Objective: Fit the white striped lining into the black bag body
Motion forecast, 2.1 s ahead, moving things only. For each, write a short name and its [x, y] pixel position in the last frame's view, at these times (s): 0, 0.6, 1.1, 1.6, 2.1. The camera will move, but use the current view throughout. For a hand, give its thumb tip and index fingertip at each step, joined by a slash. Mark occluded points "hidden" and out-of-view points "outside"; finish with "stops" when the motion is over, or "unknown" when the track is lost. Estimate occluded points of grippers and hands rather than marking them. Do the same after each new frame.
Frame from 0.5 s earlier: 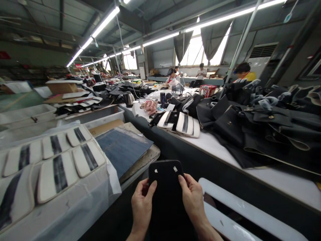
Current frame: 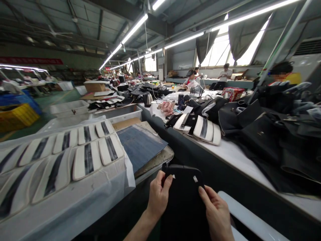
stack of black bag panels: [184, 204] [176, 199] [160, 191] [169, 204] [171, 198]
left hand: [170, 175]/[166, 184] [175, 168]/[178, 158] [148, 174]/[145, 175] [155, 210]/[154, 191] [162, 180]/[161, 177]
right hand: [199, 188]/[196, 185] [192, 191]/[186, 188] unknown

